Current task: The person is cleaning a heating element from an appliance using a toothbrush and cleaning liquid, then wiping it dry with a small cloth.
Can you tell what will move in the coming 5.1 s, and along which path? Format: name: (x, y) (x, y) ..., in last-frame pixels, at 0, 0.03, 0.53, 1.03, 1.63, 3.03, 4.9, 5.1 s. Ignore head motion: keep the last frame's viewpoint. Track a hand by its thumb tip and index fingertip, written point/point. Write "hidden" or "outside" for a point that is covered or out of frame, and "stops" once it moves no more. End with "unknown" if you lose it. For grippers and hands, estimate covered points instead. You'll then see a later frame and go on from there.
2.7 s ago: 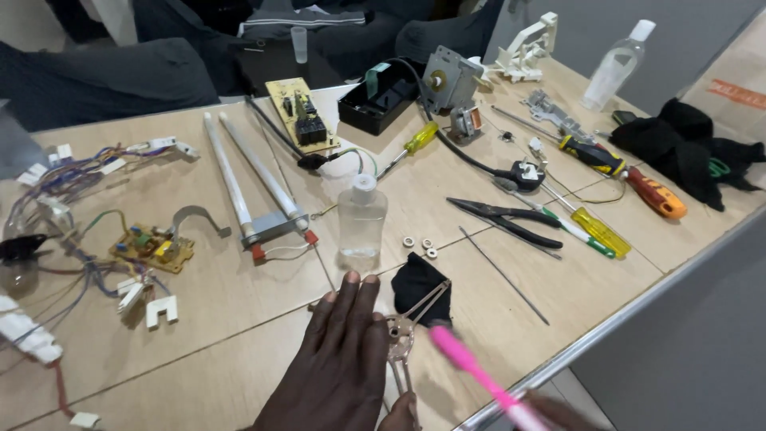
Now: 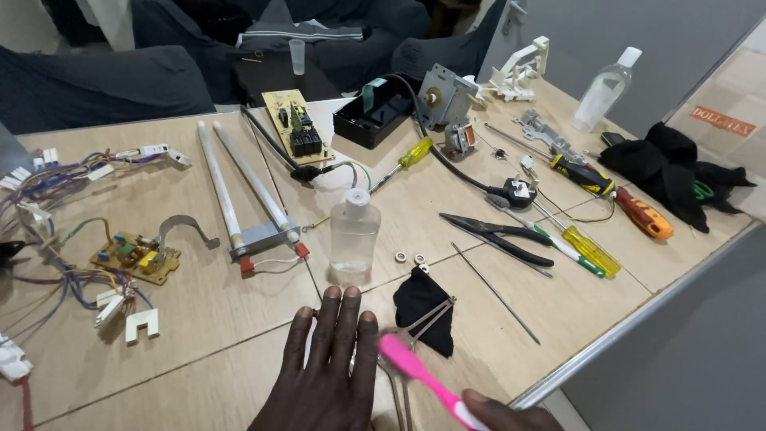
pink toothbrush: (441, 401) (440, 401) (422, 373) (431, 370) (435, 371) (434, 371) (535, 329) (524, 342)
left hand: (382, 381)/(372, 318) (383, 387)/(372, 319) (376, 364)/(371, 324) (393, 388)/(374, 321) outside/(378, 322) (427, 426)/(376, 326) outside/(377, 312) outside/(373, 314)

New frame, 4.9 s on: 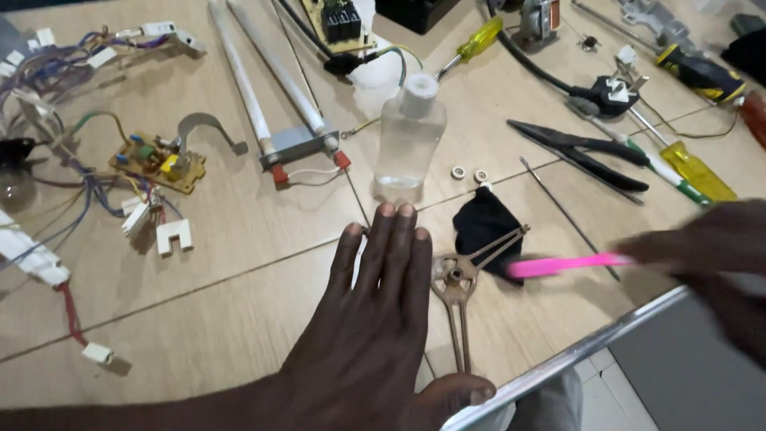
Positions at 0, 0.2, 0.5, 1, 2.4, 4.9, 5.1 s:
pink toothbrush: (604, 260) (595, 275) (518, 258) (525, 236) (645, 220) (488, 312) (509, 302)
left hand: (495, 389)/(426, 232) (486, 388)/(421, 234) (479, 382)/(422, 235) (424, 278)/(422, 231) (483, 379)/(424, 236) (458, 347)/(423, 235) (456, 339)/(420, 228)
right hand: (661, 257)/(628, 256) (643, 267)/(605, 258) (540, 255)/(509, 253) (544, 227)/(517, 234) (679, 223)/(656, 216) (511, 381)/(518, 317) (483, 355)/(498, 273)

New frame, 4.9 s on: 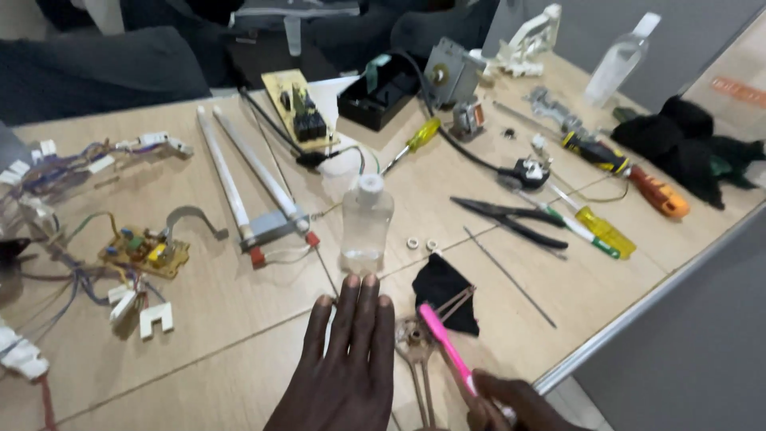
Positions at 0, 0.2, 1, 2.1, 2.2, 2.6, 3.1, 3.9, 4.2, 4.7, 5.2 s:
pink toothbrush: (463, 369) (471, 355) hidden (470, 293) stops
left hand: (431, 404)/(389, 301) (428, 395)/(387, 295) (388, 353)/(384, 299) stops
right hand: outside/(491, 371) (454, 409)/(460, 329) unknown

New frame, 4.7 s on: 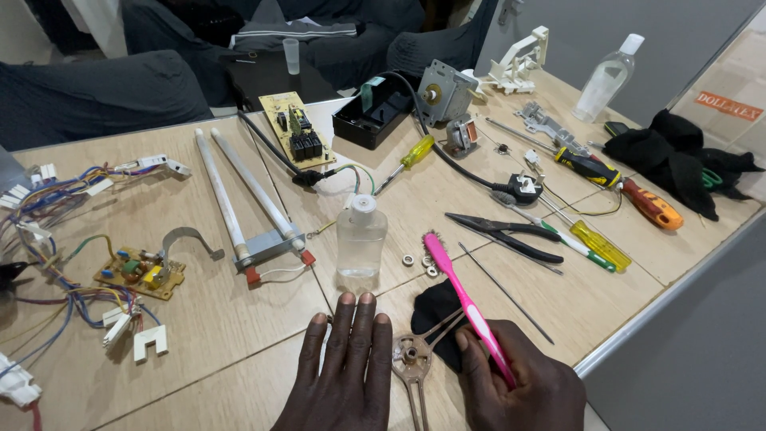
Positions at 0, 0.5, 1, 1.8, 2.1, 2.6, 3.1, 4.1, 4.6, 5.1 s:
pink toothbrush: (470, 311) (471, 311) (471, 310) (469, 310) (470, 310) (479, 302) (480, 292) (459, 282) (518, 291) (427, 339)
small black cloth: (438, 320) (438, 320) (438, 320) (438, 320) (438, 320) (438, 320) (438, 320) (441, 333) (454, 359) (410, 343)
brown three-armed appliance part: (410, 357) (410, 357) (410, 357) (410, 357) (410, 357) (402, 359) (403, 359) (387, 375) (399, 373) (397, 362)
left hand: (386, 370)/(383, 317) (387, 370)/(383, 317) (396, 378)/(384, 317) (408, 386)/(385, 319) (405, 383)/(386, 318) (415, 420)/(385, 320) (410, 414)/(389, 322) outside/(385, 369) outside/(390, 351) outside/(389, 343)
right hand: (464, 333)/(468, 332) (466, 334)/(468, 334) (464, 333)/(468, 326) (466, 333)/(466, 324) (466, 334)/(466, 324) (489, 332)/(471, 340) (485, 319)/(473, 328) (454, 319)/(461, 321) (468, 339)/(460, 336) (421, 373)/(413, 349)

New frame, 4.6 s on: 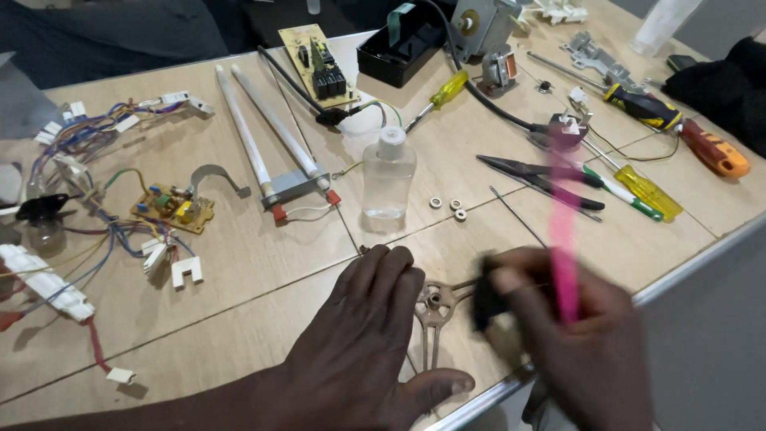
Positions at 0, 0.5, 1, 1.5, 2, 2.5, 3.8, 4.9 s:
pink toothbrush: (563, 227) (459, 275) (460, 256) (465, 268) (454, 307) (466, 335) (440, 322) (584, 283)
small black cloth: (487, 296) (442, 279) (450, 264) (449, 294) (440, 321) (444, 359) (429, 328) (530, 306)
brown three-armed appliance part: (434, 302) (433, 297) (439, 289) (438, 283) (442, 280) (444, 283) (422, 284) (432, 277)
left hand: (469, 383)/(423, 284) (467, 398)/(422, 278) (430, 345)/(428, 272) (439, 324)/(426, 266) (458, 364)/(428, 275) (471, 384)/(438, 288) (420, 302)/(414, 314) (408, 295)/(440, 289)
right hand: (504, 276)/(495, 273) (453, 307)/(445, 285) (459, 290)/(453, 268) (445, 308)/(449, 307) (454, 339)/(465, 345) (482, 363)/(478, 366) (456, 350)/(448, 354) (548, 308)/(551, 305)

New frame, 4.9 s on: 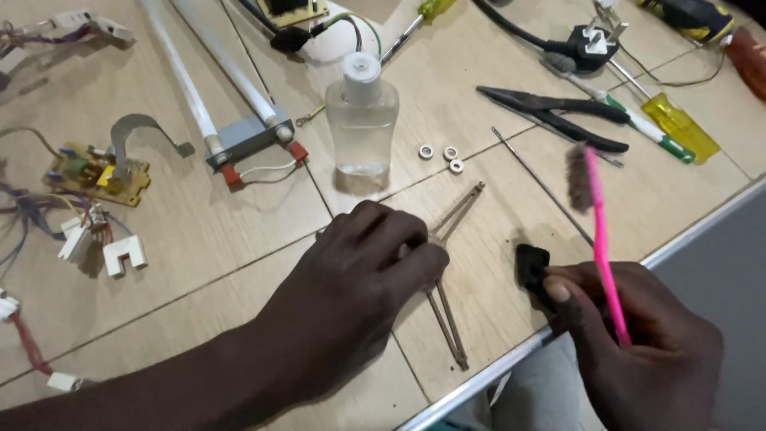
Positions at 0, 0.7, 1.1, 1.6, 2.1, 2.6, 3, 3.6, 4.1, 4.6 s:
pink toothbrush: (602, 249) (563, 245) (537, 202) (505, 197) stops
small black cloth: (534, 271) (515, 262) (514, 257) (512, 233) (429, 257) (420, 240) (422, 247) (419, 252) (421, 246) (424, 259)
brown three-armed appliance part: (421, 250) (384, 284) (346, 316) (336, 309) (337, 308) (334, 302) stops
left hand: (393, 270)/(431, 265) (461, 301)/(431, 308) (429, 289)/(399, 276) (414, 293)/(396, 278) (422, 294)/(402, 277) (415, 280)/(395, 251) (410, 281)/(393, 258) (413, 283)/(393, 258) (408, 282)/(392, 255) (416, 286)/(397, 266)
right hand: (555, 275)/(558, 272) (549, 268)/(549, 255) (544, 234)/(549, 192) (517, 252)/(512, 241) (429, 233)/(461, 275) (427, 209)/(434, 248) (430, 241)/(419, 239) (417, 232)/(418, 259) (431, 234)/(424, 246) (422, 256)/(420, 260)

